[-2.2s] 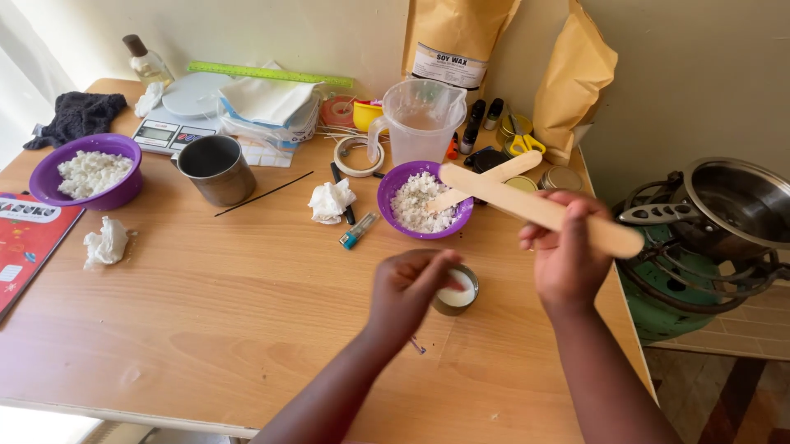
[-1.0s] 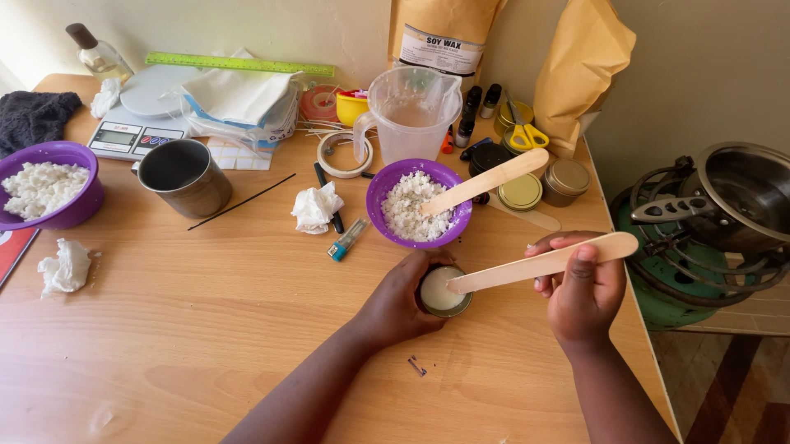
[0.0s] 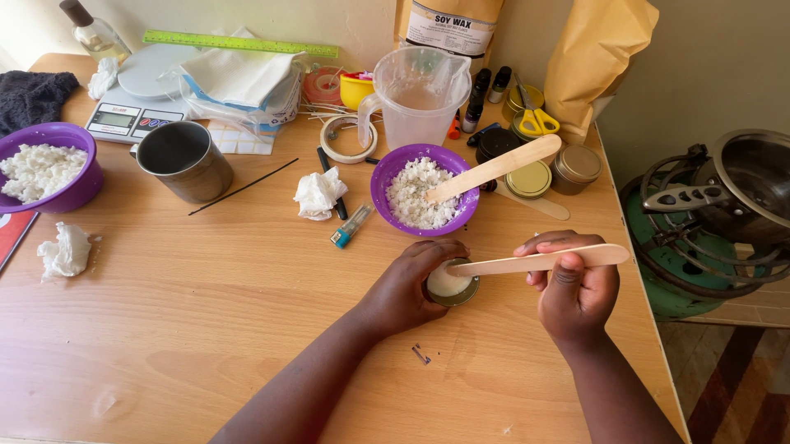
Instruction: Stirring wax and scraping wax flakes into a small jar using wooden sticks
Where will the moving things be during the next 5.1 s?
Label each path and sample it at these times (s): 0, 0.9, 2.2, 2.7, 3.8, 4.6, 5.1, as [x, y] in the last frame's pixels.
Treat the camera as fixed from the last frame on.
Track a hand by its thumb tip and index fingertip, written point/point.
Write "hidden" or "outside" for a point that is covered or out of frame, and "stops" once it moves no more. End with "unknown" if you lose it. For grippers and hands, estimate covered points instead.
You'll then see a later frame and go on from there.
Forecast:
flat wooden stirring stick: [538, 261] [539, 267] [515, 271] [540, 272] [534, 276] [513, 269] [525, 273]
right hand: [571, 259]/[542, 255] [571, 269]/[544, 259] [547, 268]/[521, 262] [542, 273]/[528, 265] [534, 277]/[519, 268] [513, 266]/[497, 266] [526, 275]/[510, 270]

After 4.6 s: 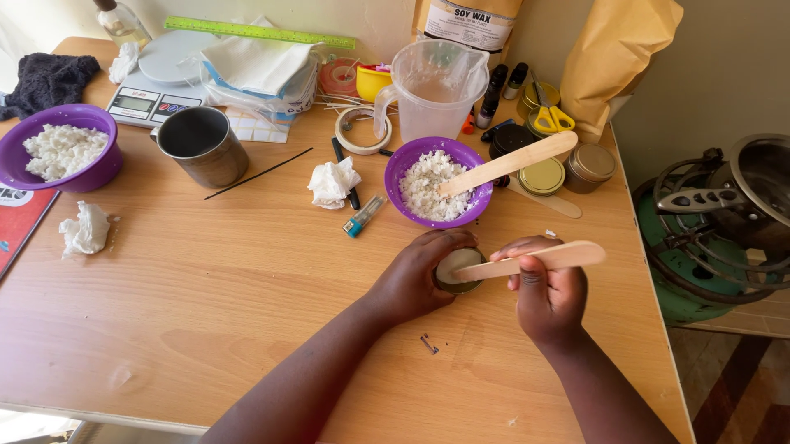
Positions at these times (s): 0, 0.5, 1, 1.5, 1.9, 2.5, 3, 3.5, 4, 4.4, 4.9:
flat wooden stirring stick: [528, 263] [540, 267] [530, 257] [532, 258] [540, 249] [530, 255] [552, 266] [552, 257] [536, 256] [550, 259] [550, 256]
right hand: [529, 259]/[511, 260] [541, 269]/[525, 264] [537, 250]/[517, 255] [537, 251]/[517, 254] [556, 240]/[531, 245] [541, 250]/[518, 254] [557, 265]/[540, 259] [562, 252]/[541, 251] [550, 252]/[529, 253] [559, 254]/[541, 253] [560, 251]/[542, 251]

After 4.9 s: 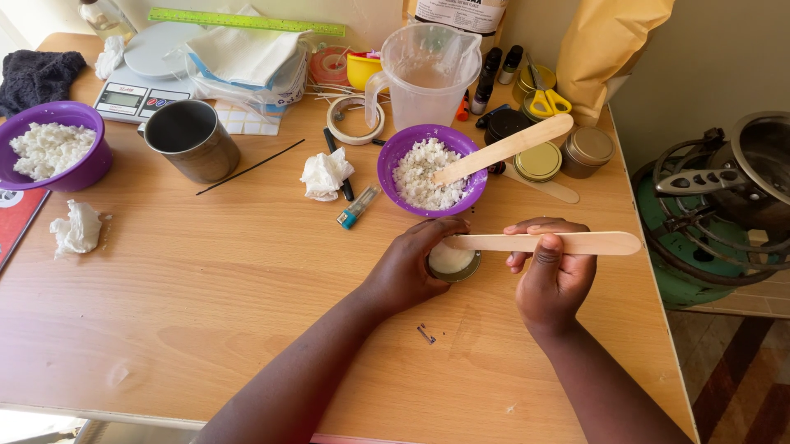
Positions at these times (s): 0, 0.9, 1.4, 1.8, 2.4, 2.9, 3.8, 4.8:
flat wooden stirring stick: [542, 243] [544, 247] [544, 240] [526, 244] [541, 258] [544, 261] [534, 266] [533, 255]
right hand: [552, 237]/[534, 237] [549, 241]/[534, 239] [555, 232]/[537, 234] [539, 236]/[519, 238] [535, 257]/[520, 251] [532, 260]/[520, 251] [515, 267]/[507, 257] [523, 255]/[509, 252]

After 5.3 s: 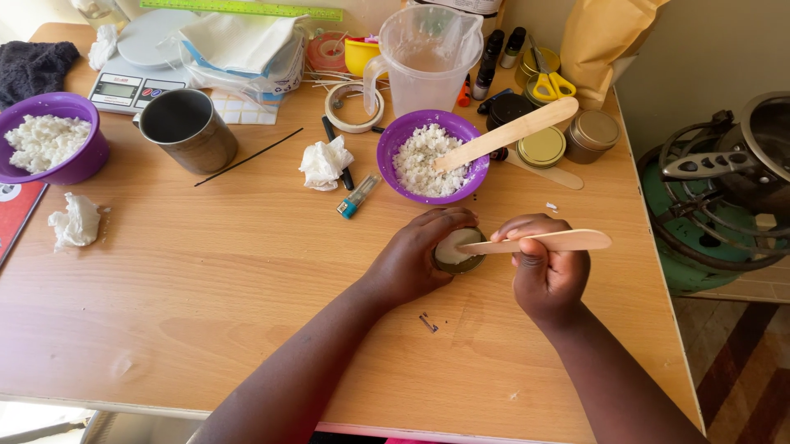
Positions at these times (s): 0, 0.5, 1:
right hand: [525, 244]/[511, 242] [520, 238]/[508, 239] [523, 224]/[504, 232]

